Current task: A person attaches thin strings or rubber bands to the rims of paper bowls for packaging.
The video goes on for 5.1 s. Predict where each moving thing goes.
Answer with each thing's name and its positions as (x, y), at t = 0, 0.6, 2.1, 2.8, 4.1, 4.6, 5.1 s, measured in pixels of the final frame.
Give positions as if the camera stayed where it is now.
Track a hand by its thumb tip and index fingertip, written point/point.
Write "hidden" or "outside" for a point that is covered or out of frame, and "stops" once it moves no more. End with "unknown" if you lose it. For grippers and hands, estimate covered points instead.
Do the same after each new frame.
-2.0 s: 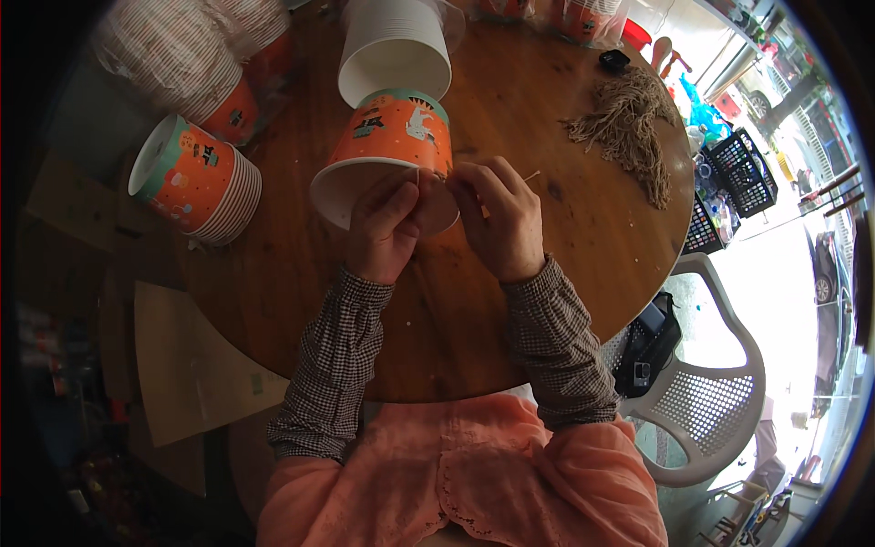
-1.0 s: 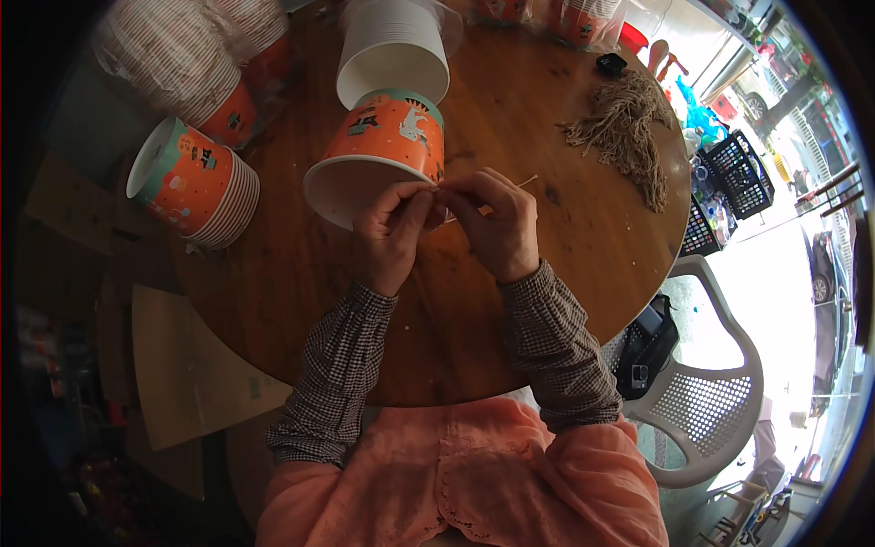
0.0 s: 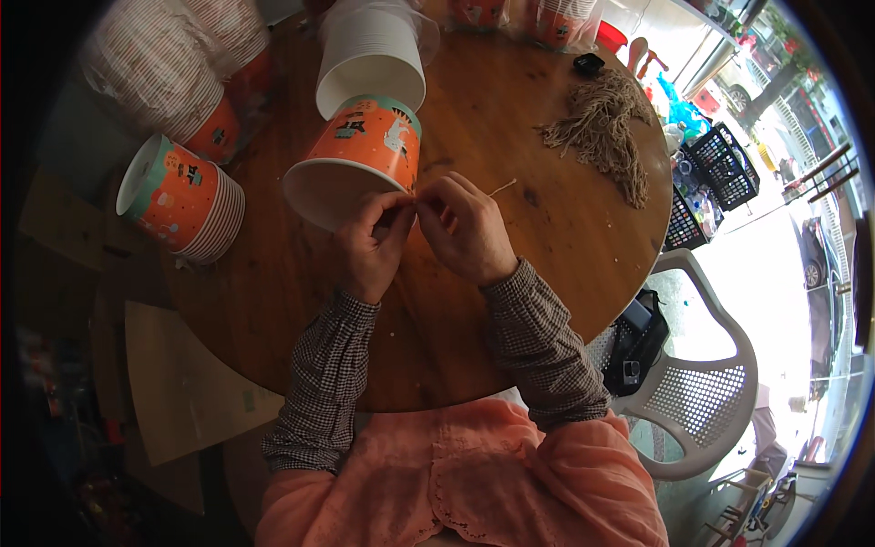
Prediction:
thin beige string: (448, 211) (437, 231) (435, 227) (440, 231) (438, 216) (437, 208) (434, 208)
left hand: (412, 207)/(409, 198) (398, 197)/(407, 194) (396, 193)/(411, 192) (412, 199)/(422, 195) (410, 201)/(406, 198) (416, 206)/(418, 179) (426, 210)/(427, 199)
right hand: (426, 209)/(429, 201) (428, 198)/(429, 187) (419, 210)/(421, 191) (436, 194)/(432, 187) (450, 181)/(447, 179) (432, 199)/(425, 194) (430, 202)/(432, 192)

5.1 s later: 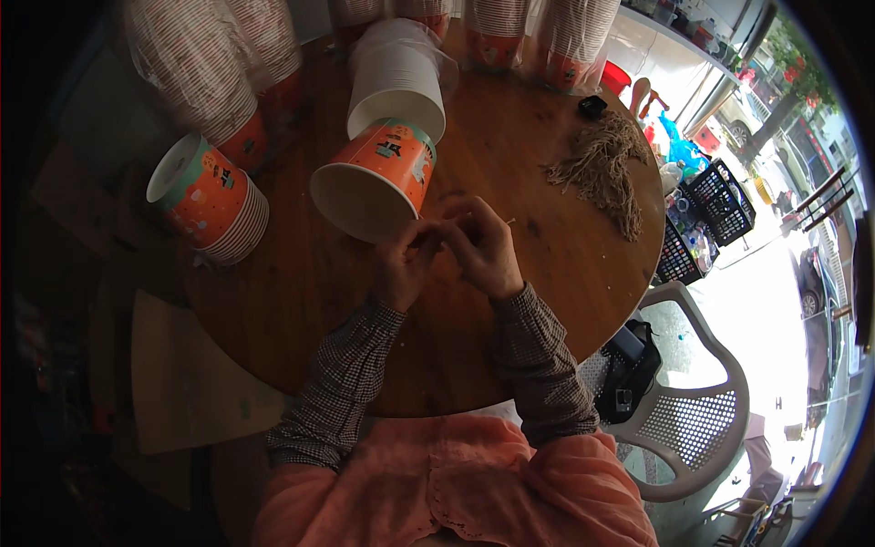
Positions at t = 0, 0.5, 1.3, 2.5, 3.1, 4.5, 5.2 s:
orange printed paper bowl: (376, 178) (382, 178) (380, 178) (406, 215) (429, 212) (411, 218) (411, 218)
thin beige string: (448, 232) (451, 232) (450, 233) (466, 228) (478, 234) (483, 316) (446, 310)
left hand: (441, 234)/(442, 225) (436, 231)/(436, 224) (431, 230)/(430, 225) (398, 230)/(400, 225) (425, 272)/(426, 268) (472, 325)/(483, 339) (473, 345)/(465, 349)
right hand: (446, 226)/(447, 218) (445, 226)/(449, 217) (461, 232)/(463, 234) (495, 228)/(495, 228) (505, 224)/(508, 217) (538, 243)/(527, 254) (486, 347)/(484, 348)

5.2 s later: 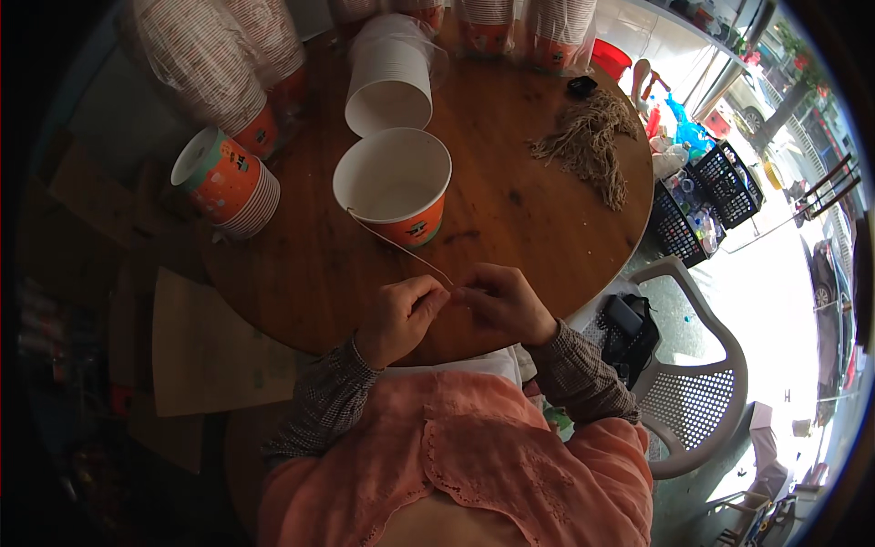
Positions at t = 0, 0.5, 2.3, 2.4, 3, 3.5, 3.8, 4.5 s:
orange printed paper bowl: (394, 186) (394, 186) (393, 221) (390, 224) (397, 227) (408, 237) stops
thin beige string: (425, 263) (414, 264) (466, 179) (464, 185) (459, 210) (462, 204) stops
left hand: (447, 293)/(442, 298) (448, 265)/(455, 295) (360, 272)/(372, 246) (357, 276)/(367, 247) (409, 279)/(416, 250) (396, 278)/(402, 257) (399, 282)/(405, 259) (421, 291)/(432, 271)
right hand: (460, 295)/(460, 297) (470, 278)/(467, 282) (560, 118)/(551, 116) (559, 132)/(550, 130) (467, 265)/(462, 260) (461, 257)/(462, 254) (458, 260)/(457, 258) (456, 266)/(462, 259)

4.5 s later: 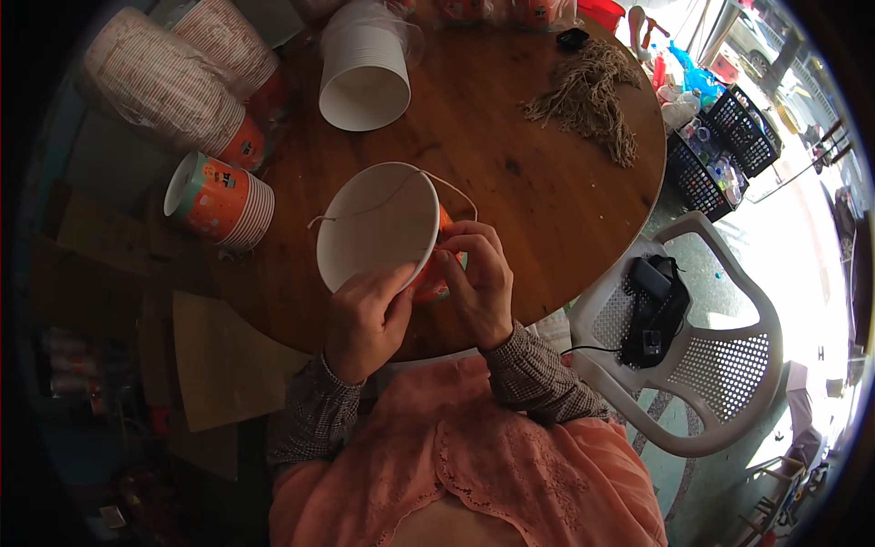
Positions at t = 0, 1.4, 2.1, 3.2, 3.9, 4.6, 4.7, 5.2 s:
orange printed paper bowl: (386, 232) (399, 188) (396, 212) stops
thin beige string: (446, 185) (397, 171) (398, 196) (404, 205) (401, 213) (401, 210) (398, 207) (404, 197)
left hand: (407, 287)/(415, 264) (388, 239)/(397, 227) (395, 234)/(398, 233) (420, 249)/(416, 243) (409, 251)/(404, 249) (413, 250)/(410, 248) (410, 250)/(413, 250) (419, 253)/(421, 250)
right hand: (444, 254)/(448, 245) (417, 254)/(417, 241) (426, 239)/(423, 228) (451, 246)/(449, 219) (461, 219)/(467, 217) (449, 288)/(436, 278) (431, 286)/(418, 276) (422, 250)/(419, 234)

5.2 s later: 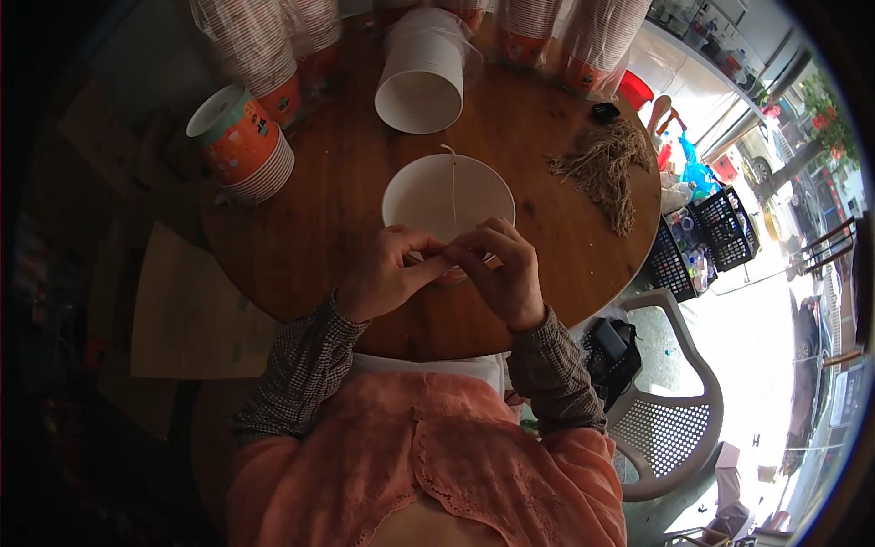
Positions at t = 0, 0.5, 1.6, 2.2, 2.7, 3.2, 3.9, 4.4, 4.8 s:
thin beige string: (454, 205) (457, 207) (447, 212) (446, 216) (453, 216) (457, 204) (485, 216) (511, 207) (474, 273)
left hand: (453, 259)/(452, 257) (439, 256)/(443, 251) (435, 251)/(443, 253) (426, 279)/(426, 274) (442, 293)/(443, 290) (454, 253)/(448, 244) (445, 275)/(439, 272) (447, 277)/(440, 275) (445, 274)/(441, 264)
right hand: (456, 257)/(458, 242) (460, 266)/(465, 258) (456, 269)/(460, 252) (459, 257)/(458, 249) (465, 242)/(469, 238) (468, 237)/(466, 226) (507, 210)/(506, 204) (527, 205)/(526, 195) (493, 293)/(486, 263)

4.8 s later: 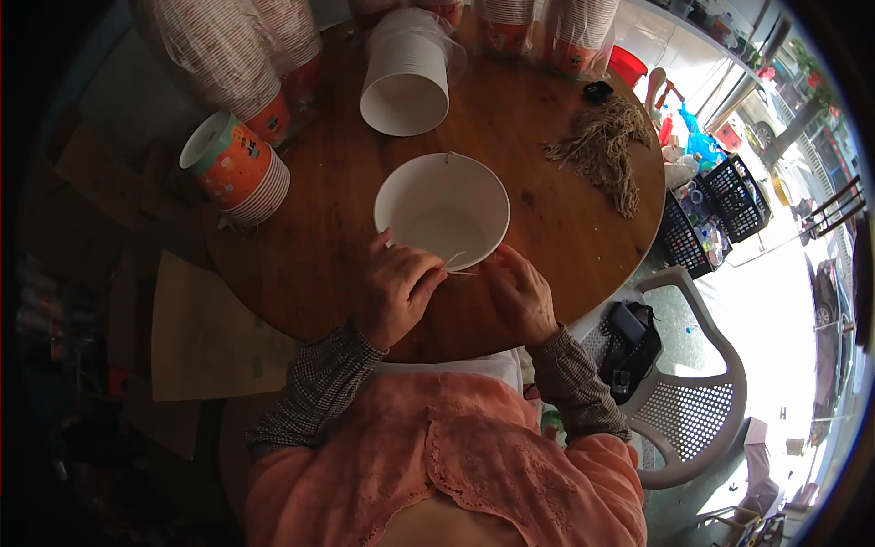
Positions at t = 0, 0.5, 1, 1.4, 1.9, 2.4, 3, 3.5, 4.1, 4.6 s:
orange printed paper bowl: (442, 213) (402, 190) (199, 119) (223, 149) stops
thin beige string: (474, 269) (429, 225) hidden hidden hidden hidden hidden hidden hidden hidden
orange printed paper bowl: (403, 104) (403, 104) (403, 104) (403, 104) (403, 104) (403, 104) (405, 107) (404, 129) (401, 137) (399, 143)
left hand: (444, 274)/(438, 265) (387, 229)/(382, 223) (175, 171)/(181, 170) (215, 200)/(216, 203) (349, 171)/(335, 162) (369, 134)/(359, 126) (371, 119)/(361, 119) (369, 142)/(359, 140) (408, 191)/(397, 161) (473, 231)/(480, 225)
right hand: (498, 288)/(486, 258) (488, 292)/(482, 263) (491, 290)/(488, 267) (493, 281)/(490, 264) (482, 202)/(481, 193) (451, 128)/(459, 125) (447, 117)/(455, 121) (467, 134)/(468, 144) (573, 164)/(570, 159) (575, 162)/(575, 159)

